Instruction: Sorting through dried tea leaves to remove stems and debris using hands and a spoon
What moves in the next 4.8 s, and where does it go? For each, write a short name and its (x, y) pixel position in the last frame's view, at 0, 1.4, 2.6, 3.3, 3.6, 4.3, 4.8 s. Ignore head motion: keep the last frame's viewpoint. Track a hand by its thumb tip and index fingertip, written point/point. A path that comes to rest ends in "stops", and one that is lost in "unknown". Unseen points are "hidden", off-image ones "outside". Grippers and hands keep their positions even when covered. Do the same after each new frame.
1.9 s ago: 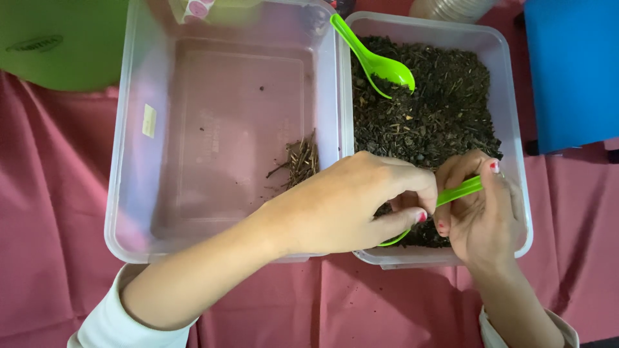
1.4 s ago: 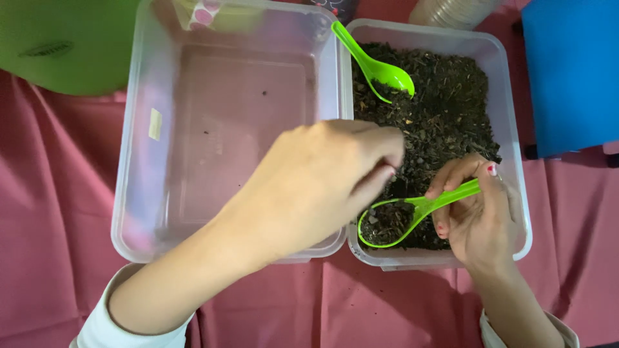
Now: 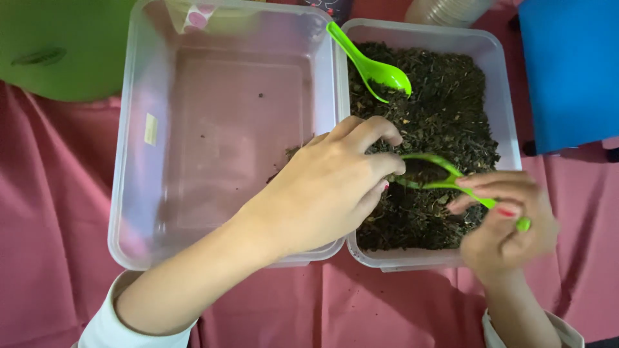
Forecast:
green plastic soup spoon: (451, 181) (426, 188) (448, 184) (457, 178) (460, 174) (458, 174) (446, 184)
left hand: (382, 183)/(397, 173) (397, 185)/(414, 175) (398, 182)/(413, 172) (412, 227)/(437, 191) (403, 187)/(429, 176) (405, 195)/(423, 177) (404, 202)/(402, 200)
right hand: (507, 210)/(484, 185) (458, 180)/(439, 186) (512, 148)/(473, 174) (522, 154)/(491, 170) (539, 158)/(501, 168) (539, 159)/(503, 167) (525, 165)/(485, 176)

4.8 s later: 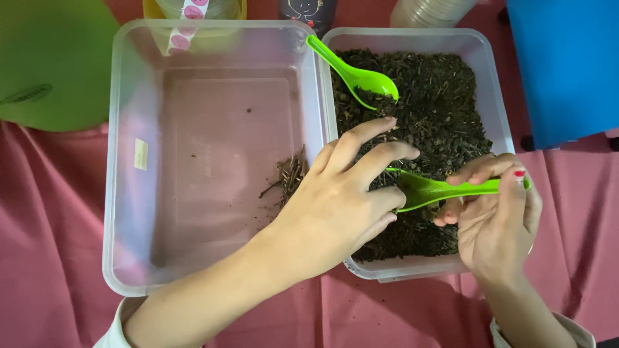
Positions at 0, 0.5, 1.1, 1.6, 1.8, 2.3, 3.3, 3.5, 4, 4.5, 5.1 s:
green plastic soup spoon: (437, 190) (436, 190) (431, 191) (431, 205) (426, 212) (425, 214) stops
left hand: (392, 213)/(388, 213) (405, 200)/(396, 198) (292, 183)/(293, 173) (385, 210)/(390, 219) (364, 187)/(376, 193) (373, 218)/(365, 216) (365, 216)/(362, 219) (360, 210)/(359, 216) (349, 212)/(336, 219) (290, 178)/(288, 159) (369, 222)/(365, 218)
right hand: (515, 168)/(475, 181) (512, 168)/(475, 179) (510, 168)/(477, 181) (505, 173)/(468, 191) (506, 176)/(465, 199) (504, 179)/(464, 202) (500, 180)/(458, 204) (500, 181)/(460, 204) (500, 181)/(459, 204) (498, 180)/(460, 206) (503, 181)/(462, 205)

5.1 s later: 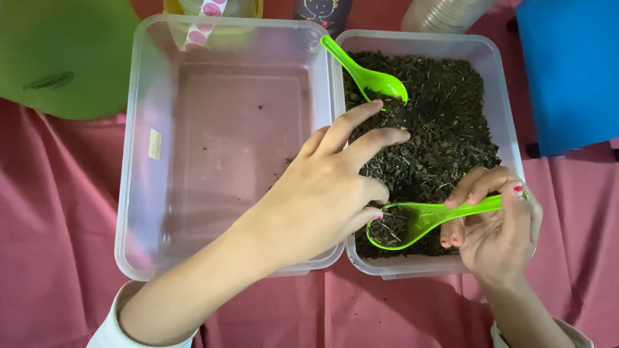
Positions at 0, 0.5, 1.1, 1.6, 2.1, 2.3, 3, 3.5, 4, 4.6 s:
green plastic soup spoon: (431, 216) (430, 216) (431, 215) (431, 214) (432, 214) (436, 201) (493, 149) (468, 181) (514, 205) (461, 227)
left hand: (379, 217)/(375, 212) (382, 206)/(368, 219) (324, 184)/(318, 200) (358, 199)/(354, 187) (325, 210)/(337, 177) (316, 214)/(342, 184) (341, 181)/(335, 164) (363, 216)/(360, 182) (392, 239)/(404, 181) (395, 246)/(404, 187)
right hand: (512, 182)/(469, 204) (511, 182)/(465, 204) (508, 181)/(468, 203) (512, 180)/(468, 202) (509, 181)/(467, 202) (514, 178)/(476, 196) (499, 178)/(486, 168) (480, 180)/(473, 195) (552, 210)/(534, 237) (495, 212)/(474, 237)

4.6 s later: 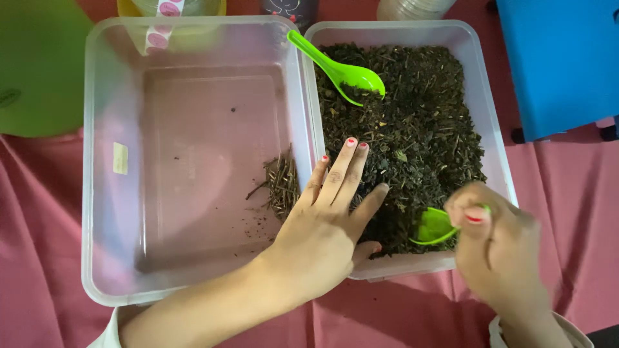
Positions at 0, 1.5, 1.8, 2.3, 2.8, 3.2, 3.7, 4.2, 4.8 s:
green plastic soup spoon: (445, 224) (447, 174) (446, 180) (450, 191) (447, 197) (445, 199) (444, 199) stops
left hand: (379, 249)/(384, 187) (339, 207)/(375, 179) (345, 206)/(382, 181) (363, 208)/(390, 201) (367, 217)/(405, 204) (368, 222)/(405, 218) (385, 225)/(389, 231) (391, 231)/(390, 231) (395, 237)/(408, 216)
right hand: (477, 209)/(459, 233) (548, 156)/(494, 166) (553, 161)/(496, 172) (568, 171)/(503, 177) (565, 171)/(496, 182) (565, 172)/(492, 184) (564, 174)/(492, 187) (569, 176)/(493, 189) (553, 173)/(487, 187)

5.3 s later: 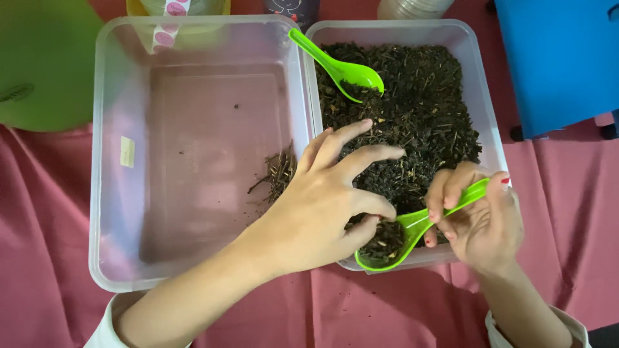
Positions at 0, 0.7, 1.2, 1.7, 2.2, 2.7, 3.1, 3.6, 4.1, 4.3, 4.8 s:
green plastic soup spoon: (420, 222) (419, 222) (419, 221) (421, 217) (421, 213) (427, 203) (430, 199) (427, 202) (421, 204) stops
left hand: (373, 216)/(390, 228) (385, 244)/(365, 234) (384, 229)/(363, 232) (369, 224)/(364, 224) (384, 231)/(369, 218) (378, 208)/(370, 204) (374, 205)/(368, 199) (379, 211)/(376, 216) (369, 206)/(368, 215) (366, 199)/(364, 209) (352, 198)/(359, 211)
right hand: (500, 176)/(449, 208) (501, 179)/(450, 211) (507, 179)/(451, 210) (514, 179)/(453, 208) (515, 178)/(455, 207) (527, 174)/(466, 194) (535, 174)/(472, 190) (529, 176)/(464, 192) (516, 176)/(454, 196) (516, 175)/(458, 194) (514, 173)/(457, 192)

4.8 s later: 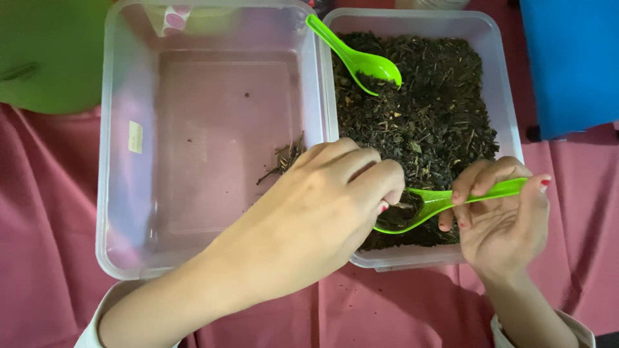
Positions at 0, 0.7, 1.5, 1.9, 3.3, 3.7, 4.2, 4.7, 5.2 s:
green plastic soup spoon: (437, 201) (436, 201) (441, 207) (438, 214) (434, 208) stops
left hand: (370, 192)/(378, 206) (268, 190)/(283, 177) (364, 215)/(423, 201) (385, 246)/(406, 222) (399, 204)/(401, 196) (401, 202)/(399, 198) (391, 189)/(393, 193) (390, 189)/(400, 177) (381, 199)/(367, 201)
right hand: (540, 173)/(477, 191) (540, 176)/(478, 190) (550, 180)/(483, 198) (551, 186)/(478, 209) (540, 176)/(471, 197) (540, 176)/(471, 198) (540, 175)/(473, 198) stops

